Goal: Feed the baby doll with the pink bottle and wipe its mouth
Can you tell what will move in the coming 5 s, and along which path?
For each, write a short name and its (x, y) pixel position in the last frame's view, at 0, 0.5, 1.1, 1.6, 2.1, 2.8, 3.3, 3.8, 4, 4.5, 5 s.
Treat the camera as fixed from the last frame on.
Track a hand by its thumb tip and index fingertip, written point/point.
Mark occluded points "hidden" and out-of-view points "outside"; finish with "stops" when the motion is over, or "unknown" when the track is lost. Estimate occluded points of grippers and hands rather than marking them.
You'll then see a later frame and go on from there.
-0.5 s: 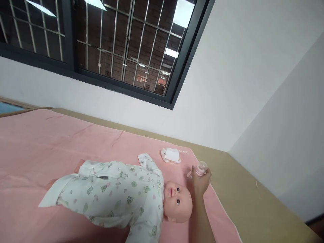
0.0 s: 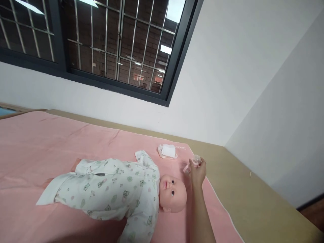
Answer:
pink baby bottle with handles: (191, 166) (176, 153) (148, 161) (142, 163) (140, 162) (135, 154) (131, 147) (125, 142) (124, 143) (124, 145) (124, 147)
clear plastic bottle cap: (196, 161) (186, 148) (157, 156) (155, 158) (154, 160) (181, 148) (186, 169) stops
left hand: (183, 231)/(185, 221) (159, 171)/(166, 166) (144, 171)/(156, 150) (141, 168)/(153, 157) (140, 168)/(152, 157) (130, 163)/(143, 145) (133, 157)/(137, 142) (128, 147)/(125, 138) (127, 148)/(124, 139) unknown
right hand: (191, 158)/(200, 157) (181, 150)/(186, 143) (146, 163)/(156, 149) (150, 164)/(155, 151) (148, 165)/(153, 153) (178, 150)/(184, 140) (185, 168)/(192, 162) (190, 164)/(192, 164) stops

